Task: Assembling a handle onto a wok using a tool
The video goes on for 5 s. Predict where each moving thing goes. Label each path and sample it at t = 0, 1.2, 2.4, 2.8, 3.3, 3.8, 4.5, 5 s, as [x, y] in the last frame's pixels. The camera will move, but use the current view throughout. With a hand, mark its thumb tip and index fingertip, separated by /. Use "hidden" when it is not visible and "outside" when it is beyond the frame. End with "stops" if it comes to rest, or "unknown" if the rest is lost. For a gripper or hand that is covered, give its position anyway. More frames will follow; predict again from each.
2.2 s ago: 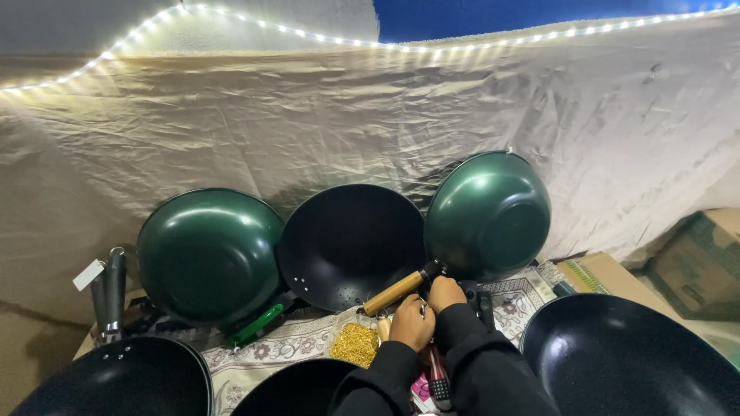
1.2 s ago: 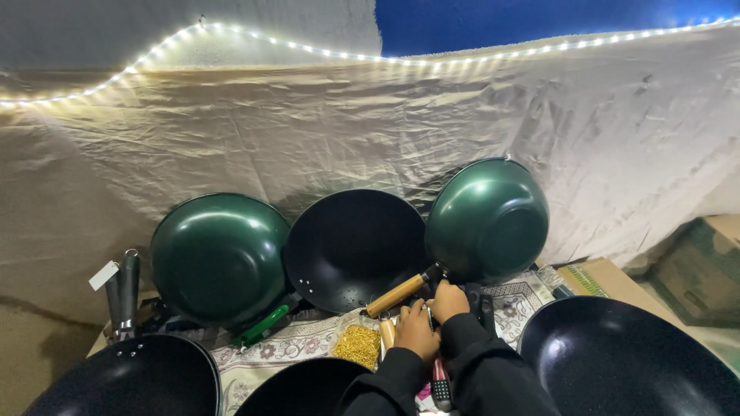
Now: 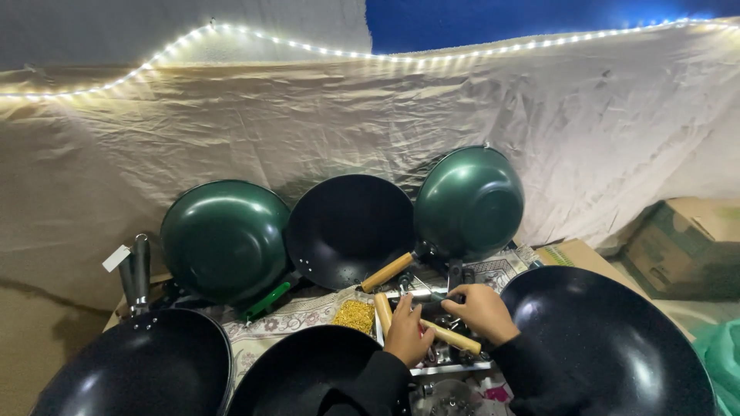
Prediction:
black cylindrical handle grip: [442, 304] [414, 377] [437, 372] [433, 360] [425, 371] [443, 369] [444, 365] [450, 360]
black speckled wok with handle bracket: [303, 376] [303, 376] [303, 376] [303, 376] [303, 376] [303, 376] [303, 376] [321, 409]
left hand: [432, 327]/[422, 309] [407, 390]/[407, 358] [435, 402]/[437, 376] [418, 392]/[418, 365] [418, 390]/[418, 362] [428, 405]/[418, 362] outside/[450, 413] outside/[439, 391]
right hand: [443, 301]/[448, 300] [409, 394]/[409, 365] [441, 347]/[438, 349] [439, 350]/[452, 338] [434, 380]/[421, 356] [456, 377]/[443, 357] [457, 379]/[449, 359] [457, 375]/[454, 351]

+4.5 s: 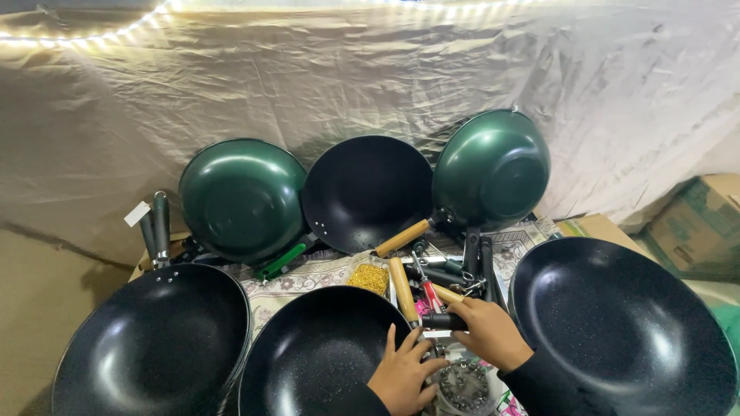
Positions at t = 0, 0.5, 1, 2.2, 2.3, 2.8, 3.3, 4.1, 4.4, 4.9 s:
black cylindrical handle grip: [444, 321] [450, 317] [452, 322] [444, 328] [444, 328] [450, 328] [453, 329] [460, 331] stops
left hand: [438, 387]/[448, 364] [431, 369]/[437, 344] [433, 367]/[436, 345] [436, 376]/[443, 333] [436, 377]/[444, 334] [433, 372]/[440, 333] [432, 373]/[440, 335] [451, 285]/[450, 263] [456, 277]/[458, 258] [460, 268]/[458, 251]
right hand: [456, 334]/[449, 315] [456, 330]/[454, 308] [477, 320]/[458, 308] [452, 338]/[443, 320] [451, 339]/[442, 320] [469, 331]/[446, 309] [473, 338]/[454, 314] [456, 300]/[460, 269] [462, 298]/[463, 293] [471, 300]/[467, 300]

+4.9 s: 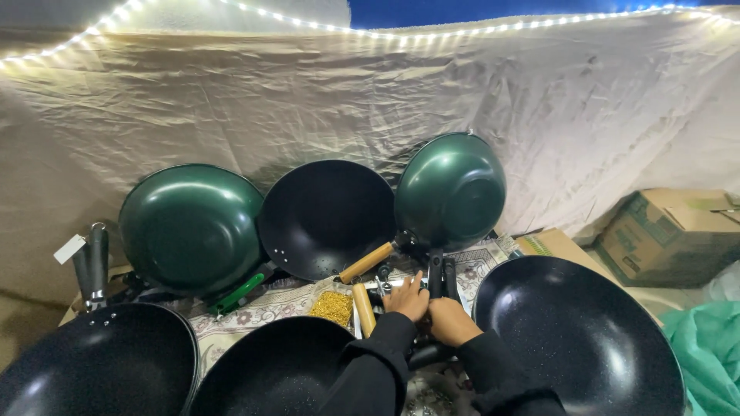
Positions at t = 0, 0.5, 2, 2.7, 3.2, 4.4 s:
green end cap with long eye bolt: hidden hidden [365, 355] [371, 353] [394, 344] [468, 277]
black speckled wok with handle bracket: [275, 372] [275, 372] [275, 372] [275, 372] [275, 372] outside
left hand: [423, 290]/[420, 272] [422, 286]/[424, 275] [344, 349]/[349, 342] [353, 358]/[354, 351] [375, 373]/[377, 355] [375, 375]/[350, 374]
right hand: [435, 322]/[432, 322] [432, 319]/[427, 320] [393, 360]/[389, 338] [392, 347]/[387, 337] [414, 325]/[395, 322] [489, 265]/[477, 266]

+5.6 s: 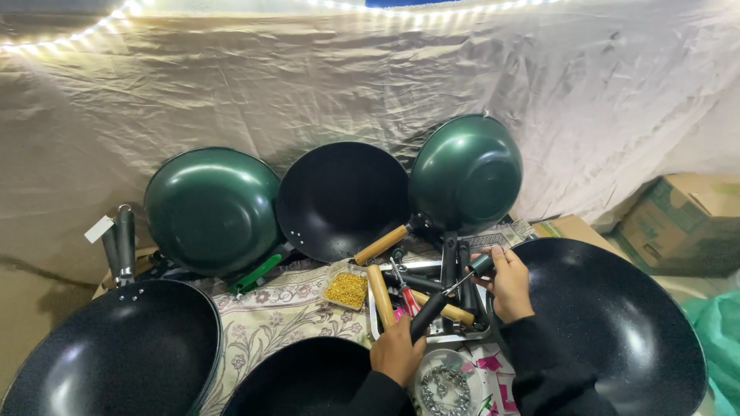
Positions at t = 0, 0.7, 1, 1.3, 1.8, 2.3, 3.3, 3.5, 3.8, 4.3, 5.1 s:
green end cap with long eye bolt: [481, 265] [448, 287] [446, 288] [446, 289] stops
left hand: [424, 338]/[410, 329] [423, 338]/[409, 327] [423, 337]/[408, 326] [423, 338]/[408, 329] [448, 314]/[430, 294] [450, 299]/[431, 304] [448, 301]/[433, 309] stops
right hand: [496, 248]/[484, 251] [446, 275]/[448, 263] [445, 277]/[453, 261] [453, 276]/[453, 262] [459, 274]/[453, 264] [459, 276]/[452, 263] [463, 271]/[456, 255] [467, 269]/[457, 254] [463, 274]/[461, 248] [464, 280]/[458, 255] [463, 282]/[454, 249]

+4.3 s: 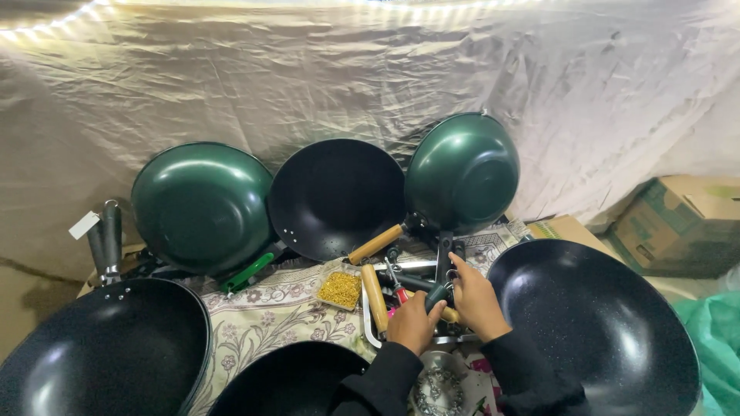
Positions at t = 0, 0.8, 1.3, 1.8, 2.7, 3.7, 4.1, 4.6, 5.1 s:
right hand: [458, 280]/[452, 254] [456, 282]/[448, 248] [456, 283]/[444, 265] [458, 279]/[448, 260] [455, 275]/[446, 264] [446, 280]/[439, 265] [450, 282]/[442, 267] [453, 281]/[442, 274] [459, 282]/[441, 276]

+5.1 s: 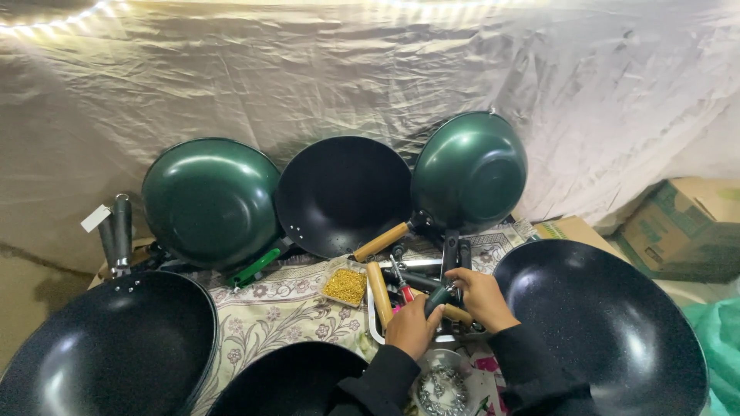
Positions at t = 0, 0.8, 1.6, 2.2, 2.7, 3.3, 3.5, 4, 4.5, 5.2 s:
black cylindrical handle grip: [430, 306] [432, 307] [425, 318] [423, 320] [423, 319] [421, 317] [422, 317] [421, 317] [425, 311] [428, 304]
left hand: [442, 306]/[429, 310] [445, 308]/[432, 308] [422, 344]/[407, 328] [421, 343]/[408, 331] [420, 341]/[405, 331] [419, 341]/[404, 331] [420, 341]/[405, 331] [420, 340]/[403, 332] [436, 320]/[420, 307] [439, 302]/[427, 304]
right hand: [465, 282]/[447, 275] [462, 278]/[455, 267] [465, 290]/[451, 279] [457, 281]/[448, 268] [456, 277]/[447, 268] [449, 273]/[448, 273] [454, 276]/[446, 274] [449, 282]/[451, 268] [449, 281]/[447, 269] [458, 280]/[454, 270]

